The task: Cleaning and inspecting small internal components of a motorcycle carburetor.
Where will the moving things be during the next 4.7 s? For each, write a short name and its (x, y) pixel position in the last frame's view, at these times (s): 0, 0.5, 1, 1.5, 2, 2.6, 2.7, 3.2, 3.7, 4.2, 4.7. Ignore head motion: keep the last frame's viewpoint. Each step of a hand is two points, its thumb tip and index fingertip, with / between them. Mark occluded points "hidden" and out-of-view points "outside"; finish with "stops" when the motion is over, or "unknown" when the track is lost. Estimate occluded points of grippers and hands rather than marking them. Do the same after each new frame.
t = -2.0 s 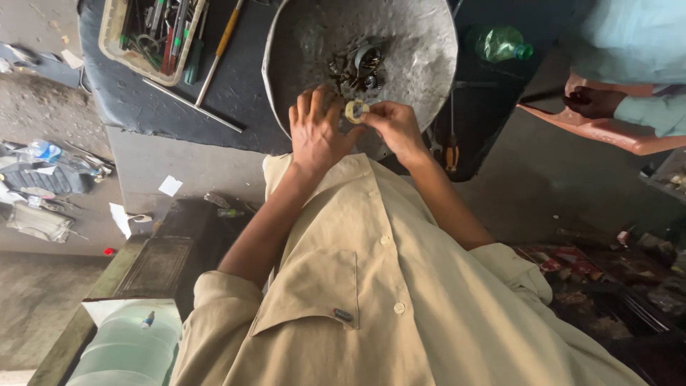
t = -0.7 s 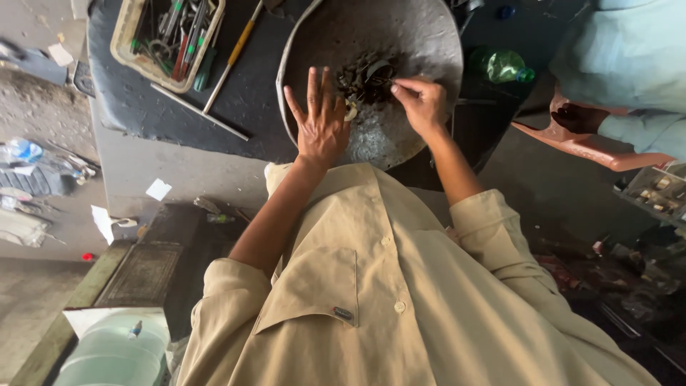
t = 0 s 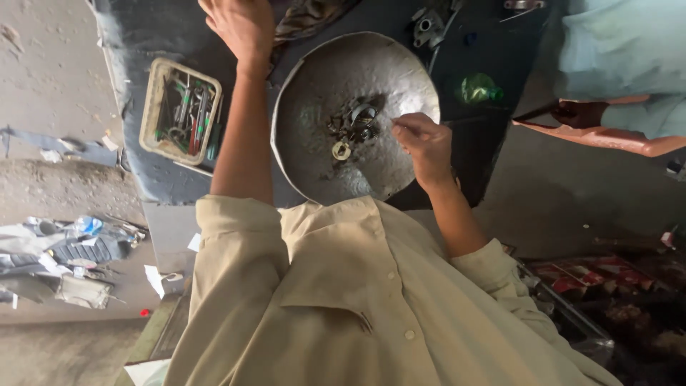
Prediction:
dirty brown rag: (305, 19) (334, 45) (333, 39) (322, 33) (322, 35) (312, 38) (316, 36) (332, 43) (235, 5) outside outside
thin metal pin: (393, 120) (350, 98) (347, 103) (345, 109) (330, 99) (341, 102) (343, 103) (351, 105) (369, 117) (382, 125) (391, 130)
left hand: outside (303, 106)/(319, 95) (329, 111)/(334, 105) (334, 103)/(340, 104) (329, 109)/(332, 116) (323, 91)/(320, 90) (322, 88)/(319, 88) (341, 97)/(338, 95) outside outside outside
right hand: (397, 127)/(394, 121) (360, 108)/(354, 106) (340, 111)/(338, 115) (349, 112)/(348, 109) (345, 109)/(340, 97) (376, 106)/(378, 102) (383, 114)/(386, 107) (358, 106)/(360, 100) (404, 167)/(405, 163) (373, 114)/(374, 110) (390, 134)/(395, 133)

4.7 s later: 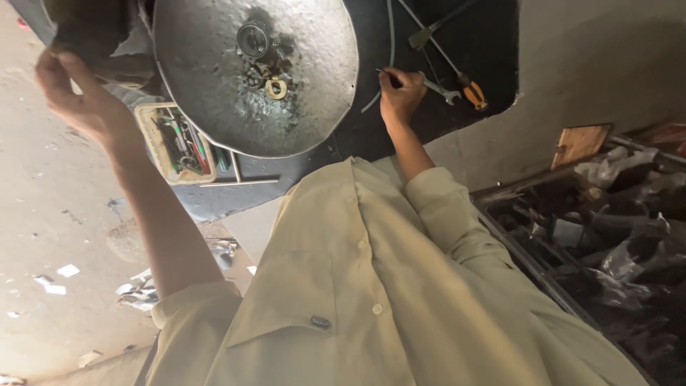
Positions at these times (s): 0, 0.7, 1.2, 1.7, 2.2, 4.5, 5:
dirty brown rag: (96, 38) (189, 37) (166, 33) (139, 25) (188, 13) hidden hidden
left hand: (61, 59)/(66, 52) (135, 44)/(168, 27) (91, 34)/outside (0, 61)/outside (95, 58)/outside outside unknown
right hand: (380, 75)/(384, 72) (189, 26)/(177, 15) (160, 52)/(164, 45) (137, 45)/(127, 31) (159, 36)/(146, 13) unknown

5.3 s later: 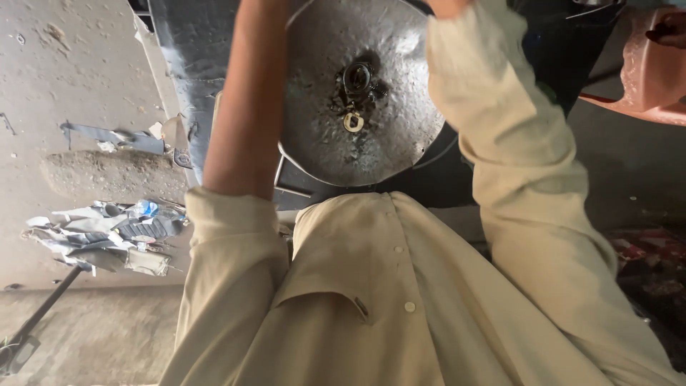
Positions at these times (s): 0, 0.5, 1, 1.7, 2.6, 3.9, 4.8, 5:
cream plastic carburetor float: (354, 121) (364, 109) (381, 113) (408, 162) (353, 156) (367, 164) (398, 170) (397, 148)
dirty brown rag: hidden (167, 49) (236, 66) (257, 83) (259, 76) (259, 84) (272, 99) (282, 94)

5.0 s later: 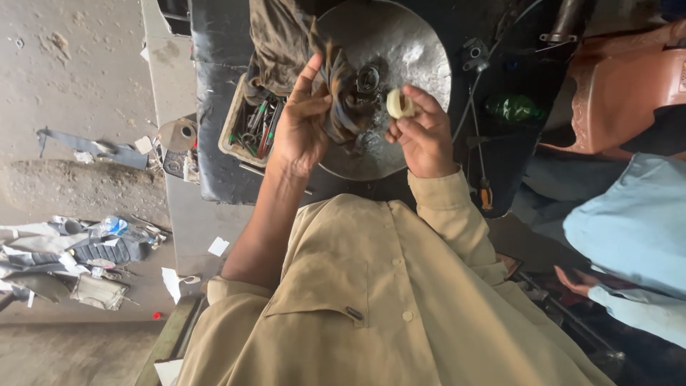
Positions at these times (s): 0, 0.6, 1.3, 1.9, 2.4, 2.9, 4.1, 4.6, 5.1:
cream plastic carburetor float: (400, 103) (398, 107) (396, 112) (384, 132) (334, 61) (407, 108) (436, 208) (446, 195) (473, 202)
dirty brown rag: (305, 64) (331, 73) (333, 99) (331, 106) (259, 75) (213, 1) (297, 22) stops
left hand: (326, 104)/(320, 55) (293, 92)/(276, 59) (331, 140)/(333, 120) (310, 113)/(341, 132) (252, 19)/(279, 9) (310, 10)/outside (438, 222)/(439, 195) (437, 195)/(452, 186) (466, 198)/(481, 200)
right hand: (404, 131)/(409, 87) (392, 103)/(370, 95) (403, 123)/(392, 121) (381, 151)/(380, 148) (329, 104)/(328, 86) (416, 122)/(420, 91) (519, 220)/(510, 211) outside/(669, 295) (656, 299)/(632, 277)

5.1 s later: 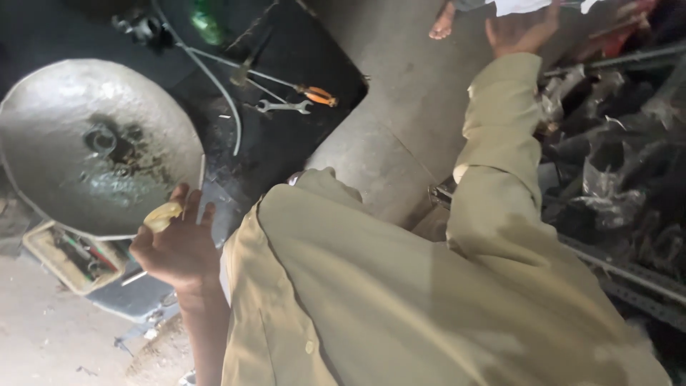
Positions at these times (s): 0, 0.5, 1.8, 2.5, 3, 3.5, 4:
cream plastic carburetor float: (162, 217) (164, 199) outside outside (64, 263) (71, 256) (59, 258)
dirty brown rag: (11, 220) (11, 220) outside outside outside stops
white cloth: (531, 5) (531, 5) (531, 5) (531, 5) (274, 75) (220, 57) (329, 27)
left hand: (140, 228)/(173, 203) (144, 212)/(161, 186) outside outside (59, 286)/(60, 248) (89, 265)/(64, 251) (71, 269)/(52, 253)
right hand: (562, 2)/(536, 0) (279, 101)/(268, 100) outside (190, 175)/(199, 156) (252, 96)/(261, 82) (194, 88)/(210, 76) (217, 68)/(220, 67)

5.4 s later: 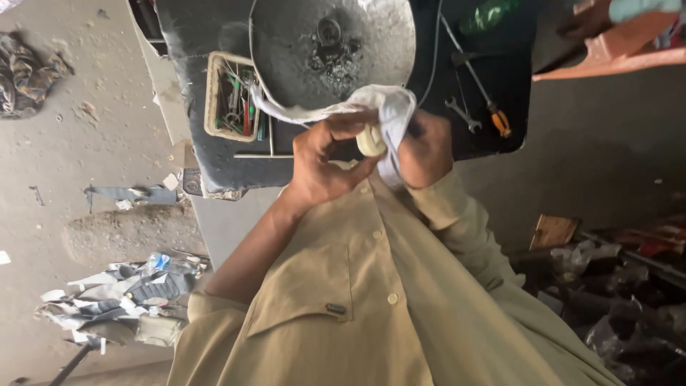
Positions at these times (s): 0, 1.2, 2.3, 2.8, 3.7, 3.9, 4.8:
cream plastic carburetor float: (370, 139) (347, 119) (365, 131) (346, 117) (331, 102) (354, 121) (343, 96)
white cloth: (386, 113) (362, 114) (362, 148) (373, 148) (339, 132) (362, 119) (347, 128)
left hand: (380, 158)/(357, 128) (357, 140)/(335, 128) (359, 113)/(367, 113) (333, 98)/(325, 117) (315, 85)/(319, 102) (331, 100)/(340, 114) (318, 91)/(329, 109)
right hand: (389, 126)/(380, 121) (362, 116)/(346, 112) (358, 141)/(350, 132) (398, 157)/(370, 136) (345, 131)/(347, 119) (364, 100)/(362, 90) (353, 103)/(351, 93)

